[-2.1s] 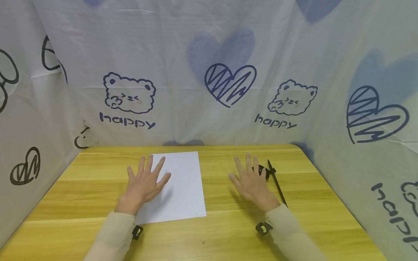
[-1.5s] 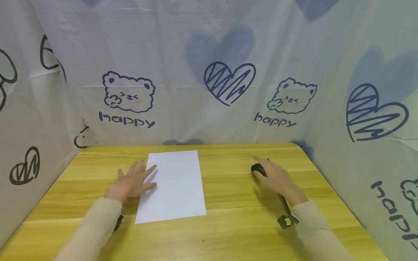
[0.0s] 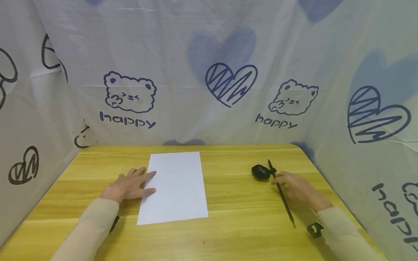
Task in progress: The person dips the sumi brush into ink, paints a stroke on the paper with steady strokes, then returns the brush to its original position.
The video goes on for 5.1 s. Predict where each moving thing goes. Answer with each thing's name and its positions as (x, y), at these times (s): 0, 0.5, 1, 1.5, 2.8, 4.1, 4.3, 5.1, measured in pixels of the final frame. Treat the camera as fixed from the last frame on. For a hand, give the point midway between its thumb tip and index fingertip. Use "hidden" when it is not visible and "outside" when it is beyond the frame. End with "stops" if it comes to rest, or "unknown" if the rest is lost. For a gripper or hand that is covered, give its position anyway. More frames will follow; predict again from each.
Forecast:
dark sumi brush: (281, 191) (279, 191) (279, 191) (278, 191) (281, 150) (276, 147) (278, 146) (274, 147)
right hand: (274, 182) (272, 184) (272, 185) (270, 186) (270, 155) (264, 150) (264, 151) (261, 153)

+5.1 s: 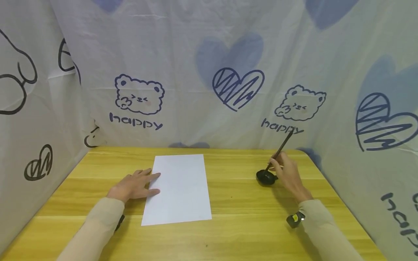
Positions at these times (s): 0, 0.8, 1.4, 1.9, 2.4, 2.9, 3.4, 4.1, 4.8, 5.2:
right hand: (266, 157) (265, 157) (272, 155) (271, 156) (273, 154) stops

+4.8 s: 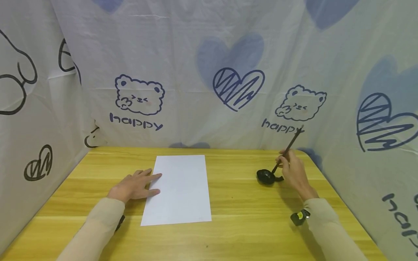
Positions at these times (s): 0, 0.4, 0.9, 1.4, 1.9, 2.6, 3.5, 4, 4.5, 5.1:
dark sumi brush: (286, 152) (286, 152) (286, 151) (286, 152) (283, 147) (253, 145) (225, 146) (211, 148) (195, 150) (185, 153)
right hand: (276, 154) (276, 154) (276, 153) (276, 154) (272, 149) (245, 146) (218, 148) (205, 149) (191, 152) (181, 154)

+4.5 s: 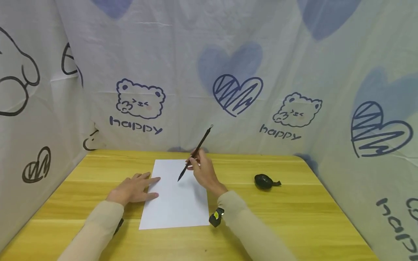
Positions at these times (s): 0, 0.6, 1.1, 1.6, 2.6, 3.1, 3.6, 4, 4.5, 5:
dark sumi brush: (195, 154) (184, 156) (181, 159) (181, 159) (183, 160) (186, 159) (188, 158) (192, 158) (194, 157) (197, 157)
right hand: (190, 156) (180, 158) (178, 161) (177, 163) (180, 162) (182, 162) (185, 161) (188, 161) (191, 160) (193, 160)

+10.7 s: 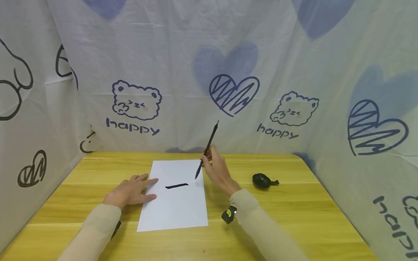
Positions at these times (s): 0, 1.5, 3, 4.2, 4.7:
dark sumi brush: (206, 151) (253, 139) (274, 173) (275, 197) (275, 200)
right hand: (201, 154) (244, 144) (267, 172) (268, 190) (267, 193)

